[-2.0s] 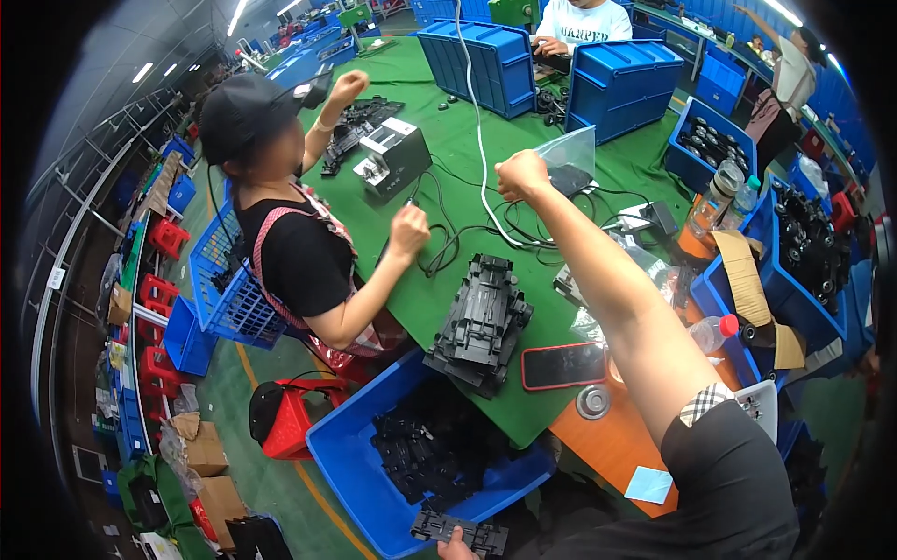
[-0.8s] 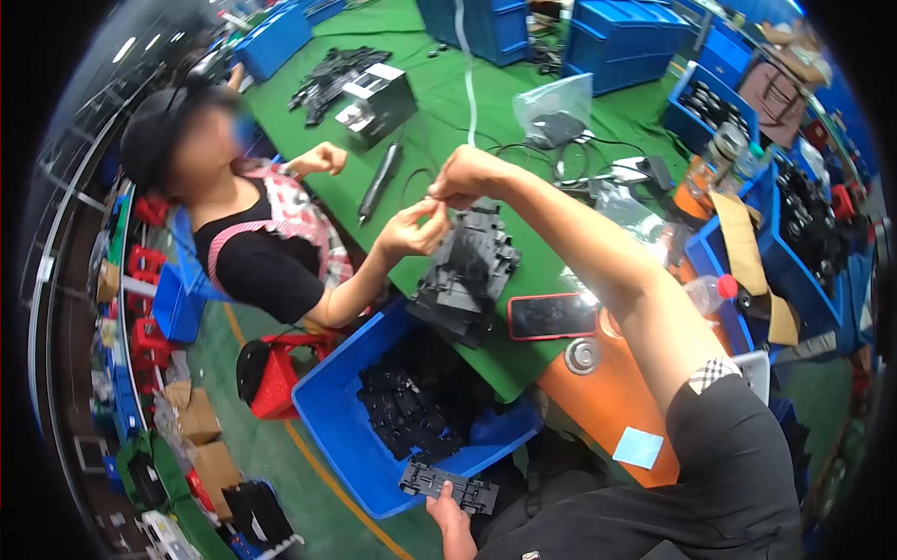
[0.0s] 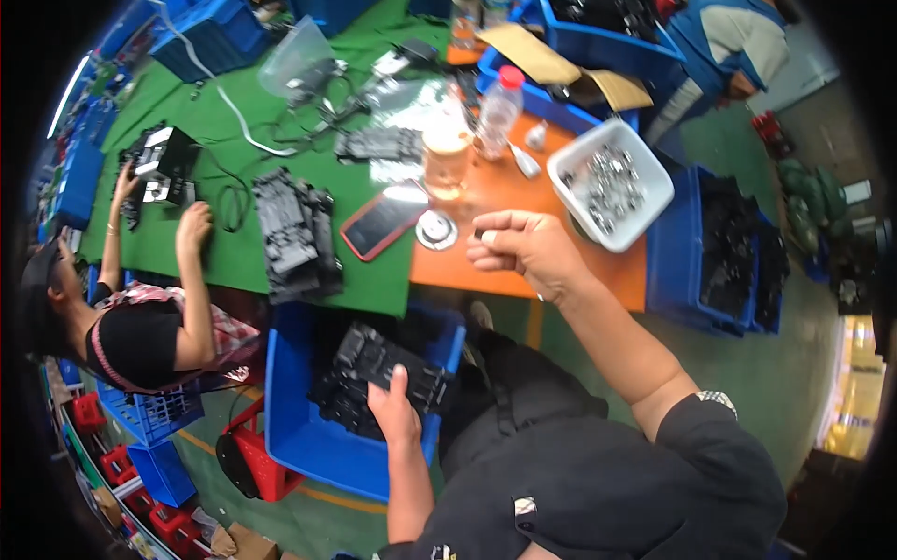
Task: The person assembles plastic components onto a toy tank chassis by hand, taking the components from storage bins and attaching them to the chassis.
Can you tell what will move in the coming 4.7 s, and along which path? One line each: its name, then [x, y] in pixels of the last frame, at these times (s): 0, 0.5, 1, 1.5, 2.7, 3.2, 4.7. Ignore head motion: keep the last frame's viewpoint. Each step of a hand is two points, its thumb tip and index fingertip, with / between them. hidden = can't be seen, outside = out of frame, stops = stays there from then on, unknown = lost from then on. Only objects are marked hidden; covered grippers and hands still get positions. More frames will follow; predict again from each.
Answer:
black plastic toy chassis: [394, 368] [462, 354] [522, 334] [533, 314] [518, 299] stops
small black plastic component: [478, 234] [560, 280] [565, 285] [569, 289] [550, 270] [552, 270] [559, 268]
left hand: [402, 370]/[386, 354] [468, 355]/[460, 342] [531, 330]/[521, 319] [536, 305]/[528, 297] [529, 295]/[523, 289] stops
right hand: [487, 235]/[476, 228] [566, 281]/[559, 277] [592, 311]/[586, 307] [573, 287]/[570, 283] [553, 269]/[552, 268] [555, 269]/[556, 268] [568, 276]/[569, 269]

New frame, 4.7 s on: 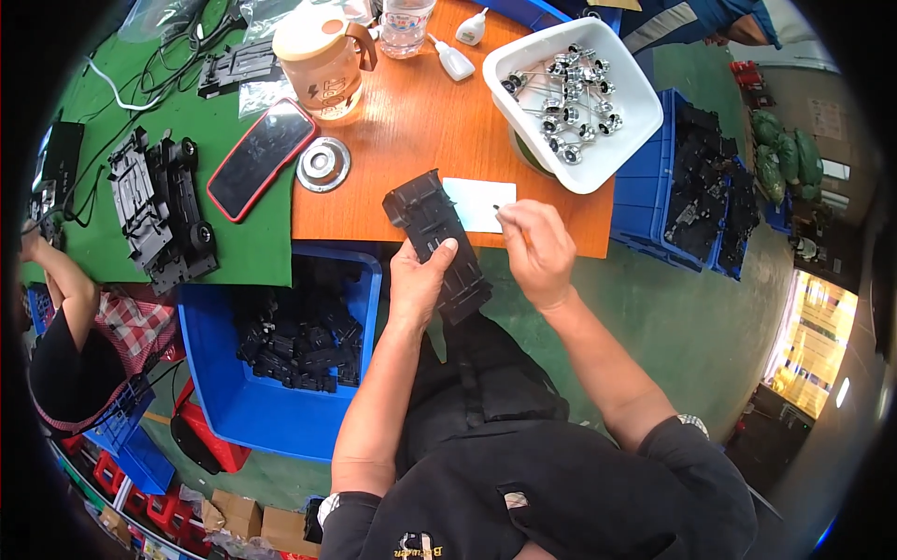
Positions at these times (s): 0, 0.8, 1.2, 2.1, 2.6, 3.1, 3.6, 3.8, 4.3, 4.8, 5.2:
black plastic toy chassis: [437, 245] [472, 271] [471, 263] [482, 260] [482, 261] [476, 261] [478, 270] [483, 274] [474, 277] [439, 279] [410, 281]
small black plastic component: [496, 207] [510, 252] [488, 280] [494, 287] [493, 290] [486, 291] hidden hidden hidden hidden hidden
left hand: [454, 240]/[450, 230] [495, 277]/[488, 257] [503, 288]/[493, 266] [507, 292]/[498, 285] [504, 292]/[497, 290] [500, 295]/[495, 292] [510, 303]/[499, 292] [514, 310]/[504, 303] [501, 316]/[498, 315] [475, 313]/[466, 309] [449, 319]/[438, 310]
right hand: [509, 217]/[510, 211] [518, 264]/[525, 259] [504, 289]/[505, 283] [512, 291]/[512, 286] [517, 295]/[511, 289] [503, 292]/[504, 285] [509, 303]/[515, 294] [508, 312]/[513, 305] [498, 311]/[498, 306] [460, 308]/[457, 304] [427, 312]/[416, 307]

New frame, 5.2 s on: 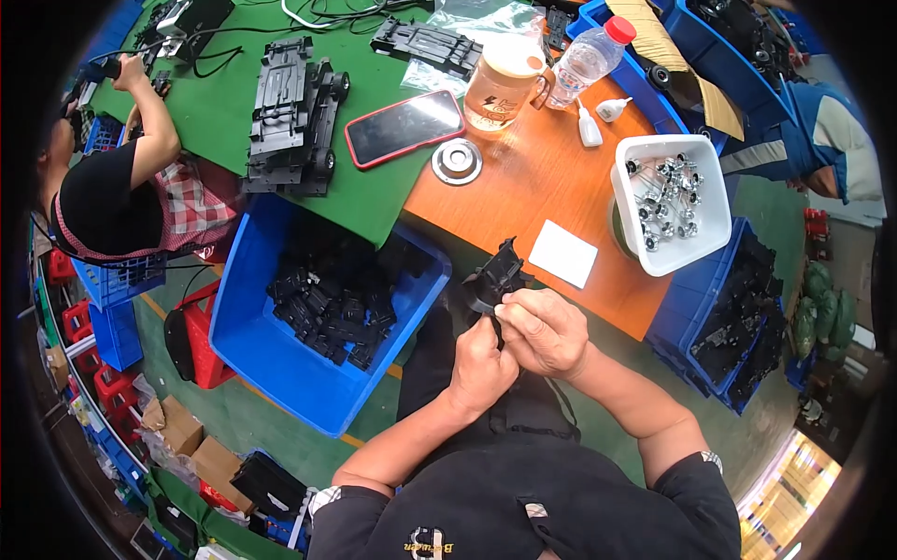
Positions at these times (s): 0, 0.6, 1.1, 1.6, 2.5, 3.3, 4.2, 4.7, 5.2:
black plastic toy chassis: [495, 287] [457, 272] [431, 258] [405, 259] [380, 130] [367, 115] stops
black plastic toy chassis: [428, 46] [428, 46] [428, 46] [428, 46] [422, 46] outside [459, 234] [419, 246] [412, 275]
left hand: [512, 331]/[508, 319] [469, 306]/[465, 289] [440, 291]/[437, 273] [426, 254]/[386, 225] [407, 130]/[351, 108] [393, 113]/[346, 86] [465, 241]/[472, 231] [439, 253]/[435, 242] [422, 256]/[416, 250]
right hand: [506, 314]/[507, 303] [462, 300]/[459, 286] [521, 258]/[525, 240] [469, 22]/[486, 4] [446, 76]/[452, 46] outside [550, 272]/[555, 225] [692, 25]/[692, 27] outside

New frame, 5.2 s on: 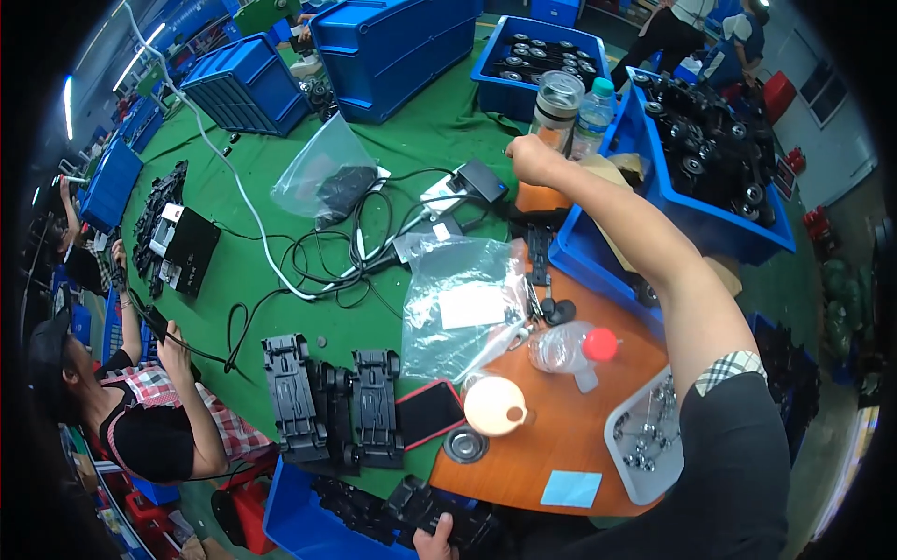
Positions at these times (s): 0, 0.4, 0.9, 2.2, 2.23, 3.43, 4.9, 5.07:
black plastic toy chassis: [443, 521] [420, 512] [419, 508] [439, 525] [438, 526] [535, 513] [532, 505] [531, 505]
left hand: [448, 514]/[443, 505] [445, 518]/[447, 515] [446, 515]/[451, 518] [449, 526]/[445, 517] [446, 528]/[444, 520] [542, 510]/[540, 499] [543, 501]/[542, 493] [542, 500]/[542, 494]
right hand: [521, 161]/[516, 161] [502, 161]/[501, 163] [499, 163]/[500, 164] [566, 147]/[567, 160] [579, 166]/[577, 173] [580, 475]/[579, 466] [580, 473]/[580, 471] [577, 477]/[577, 475]

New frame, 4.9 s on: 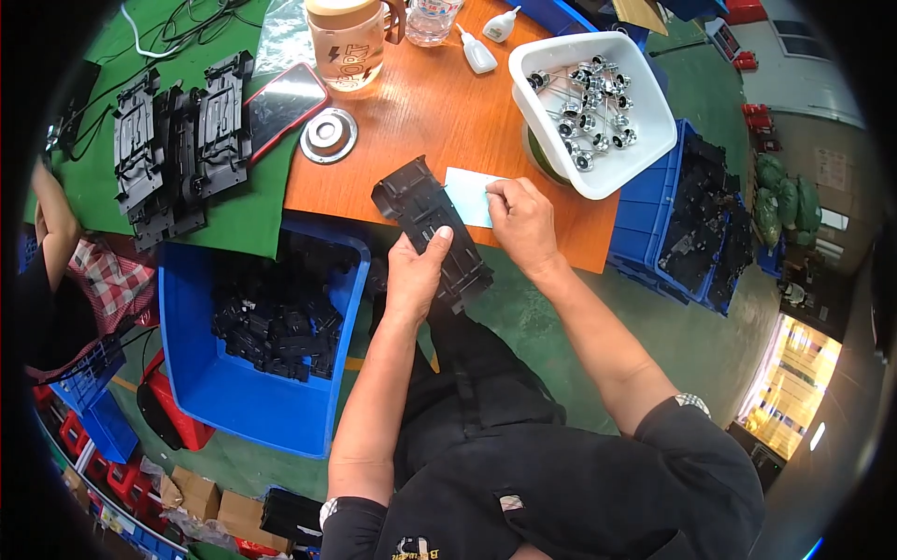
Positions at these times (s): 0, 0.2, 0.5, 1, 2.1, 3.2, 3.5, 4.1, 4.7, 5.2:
black plastic toy chassis: [433, 232] [432, 232] [432, 232] [430, 231] [482, 258] [500, 259] [501, 254] [503, 249] [501, 245] [494, 244]
small black plastic component: [488, 192] hidden hidden hidden [551, 251] [521, 304] [519, 299] [518, 292] [519, 286] hidden
left hand: [448, 228]/[446, 222] [446, 226]/[446, 222] [445, 226]/[445, 223] [446, 225]/[446, 223] [504, 264]/[500, 250] [520, 310]/[521, 288] [523, 305]/[517, 292] [520, 300]/[513, 287] stops
right hand: [494, 194]/[493, 189] [491, 199]/[490, 195] [492, 201]/[491, 196] [489, 195]/[488, 191] [549, 263]/[565, 262] [533, 316]/[541, 311] [533, 311]/[543, 304] [532, 305]/[541, 299] [531, 293]/[540, 287] [525, 287]/[532, 286]

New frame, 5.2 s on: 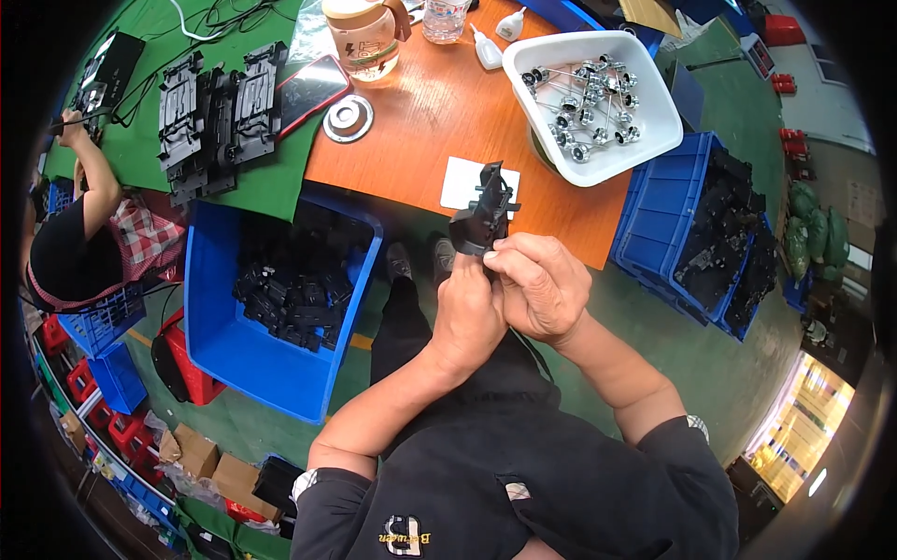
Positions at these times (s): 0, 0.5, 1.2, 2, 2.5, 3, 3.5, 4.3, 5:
black plastic toy chassis: [482, 223] [481, 242] [483, 260] [486, 257] [489, 255] [490, 256] [492, 256] [488, 256] [483, 254]
left hand: [502, 276]/[491, 263] [508, 286]/[506, 264] [494, 315]/[494, 288] [495, 312]/[495, 291] [495, 308]/[491, 297] [500, 307]/[496, 291] stops
right hand: [499, 260]/[499, 254] [499, 276]/[507, 261] [496, 290]/[496, 283] [497, 292]/[497, 281] [500, 291]/[499, 281] [501, 285]/[503, 281] [502, 286]/[504, 281] [506, 285]/[502, 273] [500, 281]/[497, 271]

